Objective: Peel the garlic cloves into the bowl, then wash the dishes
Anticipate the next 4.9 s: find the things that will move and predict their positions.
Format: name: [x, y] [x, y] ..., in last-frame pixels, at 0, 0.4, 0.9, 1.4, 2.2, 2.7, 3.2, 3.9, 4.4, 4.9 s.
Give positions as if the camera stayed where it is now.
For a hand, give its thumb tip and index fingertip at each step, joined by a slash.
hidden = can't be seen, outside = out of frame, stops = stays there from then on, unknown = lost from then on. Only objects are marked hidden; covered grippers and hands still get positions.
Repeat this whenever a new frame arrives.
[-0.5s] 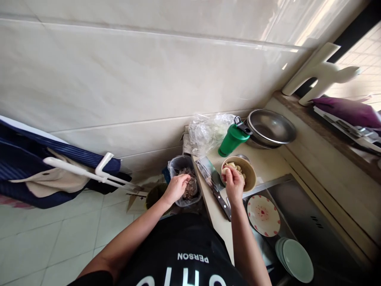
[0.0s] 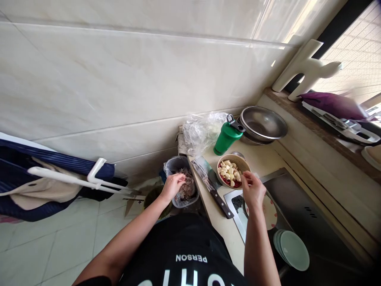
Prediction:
beige colander bowl of garlic: [232, 171] [232, 171] [232, 171] [232, 171] [236, 172] [243, 197] outside hidden hidden hidden
steel cleaver with dark handle: [208, 183] [207, 180] [203, 179] [208, 206] hidden hidden outside hidden hidden hidden
left hand: [184, 181]/[186, 180] [180, 182]/[188, 179] [182, 181]/[186, 179] [185, 180]/[183, 180] [223, 176]/[226, 179] [222, 199]/[224, 198] [262, 262]/[248, 252] unknown
right hand: [242, 176]/[241, 174] [219, 206]/[219, 198] [212, 208]/[211, 201] [221, 257]/[217, 244] unknown

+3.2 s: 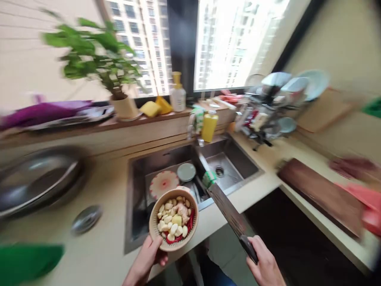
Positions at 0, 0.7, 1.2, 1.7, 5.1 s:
beige colander bowl of garlic: [174, 219] [281, 164] [316, 145] [321, 142] hidden
steel cleaver with dark handle: [228, 211] hidden hidden [350, 196] hidden

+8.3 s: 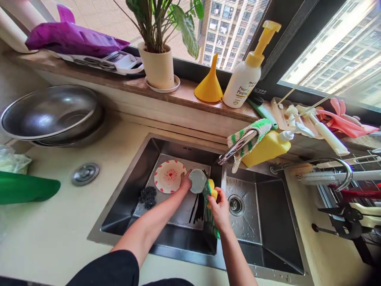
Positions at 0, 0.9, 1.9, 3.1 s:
yellow and green sponge: [210, 191] [168, 197] [168, 197] hidden
small pale blue dish: hidden [177, 189] [175, 184] [161, 182]
right hand: [210, 196]/[213, 191] [169, 204]/[164, 196] [174, 199]/[167, 196] [190, 180]/[187, 177]

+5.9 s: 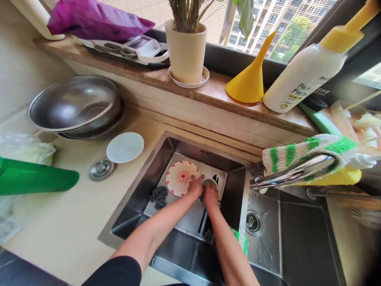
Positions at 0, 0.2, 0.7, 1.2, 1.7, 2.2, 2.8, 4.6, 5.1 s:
yellow and green sponge: hidden [209, 185] [202, 181] [190, 191] [201, 201] [200, 195] [200, 189] [191, 207] [202, 210]
small pale blue dish: [209, 185] [204, 186] [194, 189] [193, 196] [180, 200] [188, 192] [175, 185] [177, 189] [116, 146]
left hand: [202, 183]/[204, 178] [199, 183]/[202, 175] [193, 192]/[194, 184] [184, 194]/[186, 185] [177, 193]/[183, 183] [178, 185]/[183, 189] [180, 198]/[183, 193] [186, 203]/[186, 197] [131, 158]/[130, 158]
right hand: [209, 190]/[207, 186] [210, 190]/[209, 187] [198, 185]/[201, 188] [193, 192]/[191, 193] [194, 202]/[199, 202] [196, 192]/[193, 188] [202, 190]/[200, 189] [194, 196]/[193, 204] [205, 198]/[203, 203]

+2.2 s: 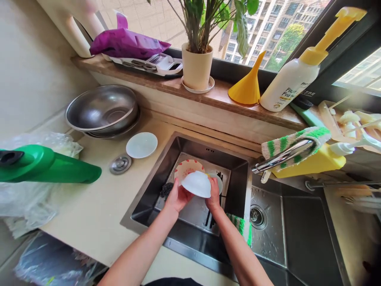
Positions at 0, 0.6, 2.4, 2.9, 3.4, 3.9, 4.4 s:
yellow and green sponge: [207, 189] [206, 185] [201, 195] [209, 201] [216, 196] [215, 206] [216, 192]
small pale blue dish: [197, 184] [185, 177] [189, 178] [135, 144] [139, 144] stops
left hand: [188, 178]/[192, 182] [191, 188]/[192, 185] [198, 190]/[197, 185] [148, 154]/[146, 155] [180, 166]/[179, 162] [203, 181]/[204, 180] [200, 186]/[200, 178]
right hand: [204, 184]/[201, 181] [208, 186]/[206, 185] [203, 186]/[202, 193] [212, 191]/[211, 195] [219, 188]/[218, 191] [219, 199]/[220, 203] [220, 188]/[219, 189]

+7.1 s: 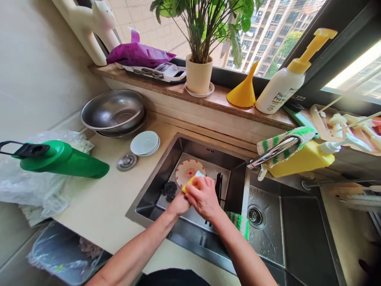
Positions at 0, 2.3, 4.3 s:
yellow and green sponge: [189, 185] hidden [231, 181]
pale blue bowl: [198, 178] [118, 182] [131, 179]
bunch of black chopsticks: [218, 189] [218, 189] [211, 202]
left hand: [202, 197]/[201, 193] [131, 194]/[131, 193] [206, 209]/[206, 212]
right hand: [193, 188]/[192, 186] [216, 196]/[220, 194] [241, 169]/[235, 170]

